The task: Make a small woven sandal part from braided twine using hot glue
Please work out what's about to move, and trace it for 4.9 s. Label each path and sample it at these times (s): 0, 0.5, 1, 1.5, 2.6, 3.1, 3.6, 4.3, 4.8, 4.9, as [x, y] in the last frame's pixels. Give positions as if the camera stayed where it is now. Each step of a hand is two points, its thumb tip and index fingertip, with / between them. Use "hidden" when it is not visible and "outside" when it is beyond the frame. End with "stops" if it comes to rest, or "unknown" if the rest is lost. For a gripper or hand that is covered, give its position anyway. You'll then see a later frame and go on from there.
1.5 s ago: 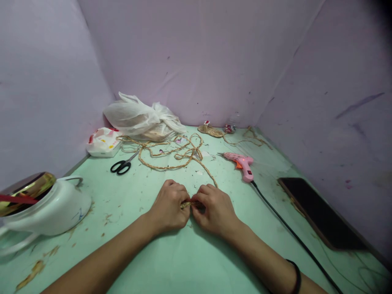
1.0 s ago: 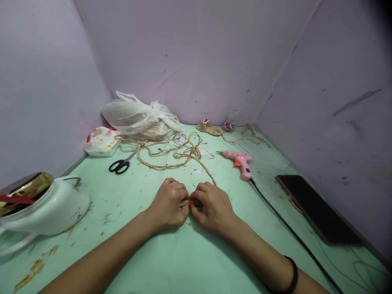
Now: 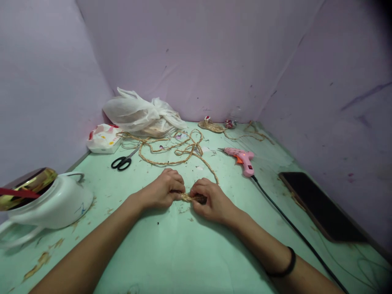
braided twine sandal sole: [187, 198] [187, 197] [194, 198] [197, 199] [196, 199] [189, 199] [192, 199] [193, 200] [189, 200] [189, 200]
left hand: [185, 197]/[184, 201] [184, 198]/[188, 195] [186, 201]/[192, 200] [187, 198]/[192, 205] [185, 196]/[189, 185] [171, 183]/[176, 183] [182, 200]/[183, 205] [180, 203]/[181, 207] [185, 204]/[188, 200] [184, 205]/[186, 199]
right hand: [198, 202]/[191, 202] [196, 203]/[191, 201] [202, 201]/[198, 199] [205, 201]/[199, 201] [213, 199]/[206, 190] unknown

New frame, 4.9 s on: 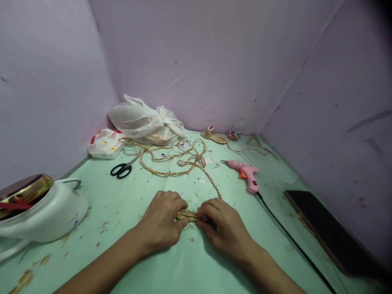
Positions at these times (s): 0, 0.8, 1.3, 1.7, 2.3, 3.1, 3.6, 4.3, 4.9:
braided twine sandal sole: [190, 216] [194, 213] [190, 206] [191, 208] [193, 208] stops
pink hot glue gun: [246, 172] [245, 171] [240, 206] [232, 222] [227, 222] [231, 222] [237, 223] [259, 216] [241, 222]
left hand: [185, 221]/[187, 215] [182, 213]/[183, 213] [181, 207]/[176, 205] [184, 210]/[177, 208] stops
right hand: [202, 221]/[200, 222] [243, 179]/[250, 186] [240, 224]/[231, 211] [232, 239]/[225, 230] [228, 239]/[233, 249] [233, 240]/[242, 253] [236, 241]/[240, 248] [255, 232]/[252, 231] [240, 239]/[243, 246]

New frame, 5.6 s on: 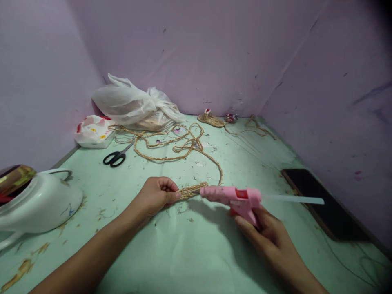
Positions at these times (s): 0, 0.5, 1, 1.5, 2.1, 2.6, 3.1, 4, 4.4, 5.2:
pink hot glue gun: [238, 199] [250, 163] [253, 165] stops
left hand: [183, 196]/[177, 194] [180, 195]/[178, 197] [183, 200]/[186, 193] [181, 199]/[188, 198] [181, 199]/[185, 199] [182, 198]/[185, 200] [182, 198]/[186, 200] [178, 197]/[179, 199] [180, 195]/[180, 197] [184, 190]/[187, 191]
right hand: [239, 216]/[236, 217] [248, 168]/[251, 171] [203, 196]/[194, 181] [200, 201]/[188, 183] [199, 199]/[191, 185] [201, 199]/[188, 186] [201, 200]/[190, 190] [198, 202]/[193, 195] [198, 202]/[193, 195] [205, 195]/[198, 189]

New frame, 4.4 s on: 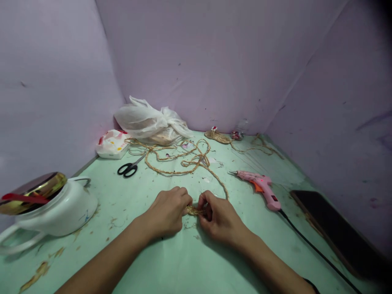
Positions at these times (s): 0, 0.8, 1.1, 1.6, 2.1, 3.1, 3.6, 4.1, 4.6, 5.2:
braided twine sandal sole: [194, 210] [198, 205] [196, 203] [196, 204] [196, 204] [195, 203] [195, 203] [197, 203] [200, 203] [204, 206]
left hand: [187, 209]/[187, 212] [191, 205]/[194, 205] [188, 204]/[192, 205] [188, 203]/[190, 203] [189, 203]/[190, 202] [189, 203]/[190, 202] [188, 203]/[190, 202] [189, 204]/[192, 198] [196, 209]/[200, 207] [195, 205]/[199, 208]
right hand: [205, 218]/[200, 210] [211, 211]/[205, 204] [208, 210]/[204, 202] [208, 210]/[204, 203] [207, 210]/[204, 202] [207, 209]/[205, 201] [207, 210]/[205, 202] [207, 209]/[205, 202] [206, 209]/[206, 200] [214, 209]/[211, 194]

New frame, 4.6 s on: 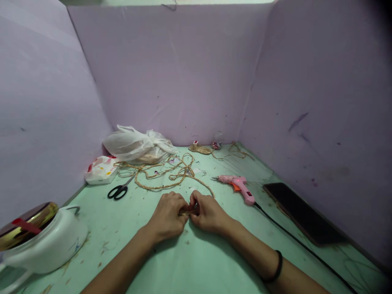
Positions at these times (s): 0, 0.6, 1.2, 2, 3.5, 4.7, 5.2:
left hand: [185, 218]/[189, 215] [184, 215]/[188, 216] [184, 214]/[188, 217] [185, 214]/[190, 212] [186, 214]/[189, 219] [179, 215]/[180, 213] [178, 215]/[183, 214]
right hand: [195, 217]/[193, 208] [200, 213]/[195, 201] [207, 198]/[208, 199] [204, 212]/[198, 211] [200, 214]/[196, 218] [190, 215]/[187, 218] [196, 216]/[189, 217]

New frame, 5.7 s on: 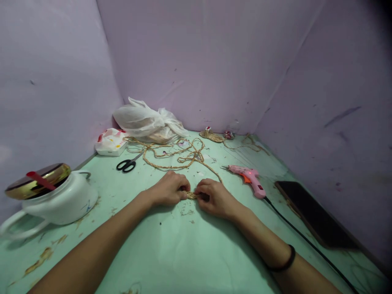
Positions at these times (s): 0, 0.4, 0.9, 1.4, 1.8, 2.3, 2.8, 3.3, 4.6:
braided twine sandal sole: [191, 195] [191, 195] [191, 193] [196, 187] [194, 198] [199, 205] [201, 205] [199, 204] [197, 205]
left hand: [186, 196]/[188, 196] [188, 194]/[189, 196] [190, 192]/[191, 192] [193, 184]/[197, 182] [191, 191]/[195, 183] [193, 208]/[194, 208] [197, 207]/[199, 210] [194, 207]/[194, 214] [194, 205]/[199, 210]
right hand: [203, 200]/[196, 201] [202, 200]/[197, 204] [202, 198]/[198, 203] [206, 192]/[202, 192] [206, 200]/[199, 198] [210, 208]/[203, 205] [210, 208]/[203, 206] [209, 207]/[201, 212] [206, 207]/[198, 207]

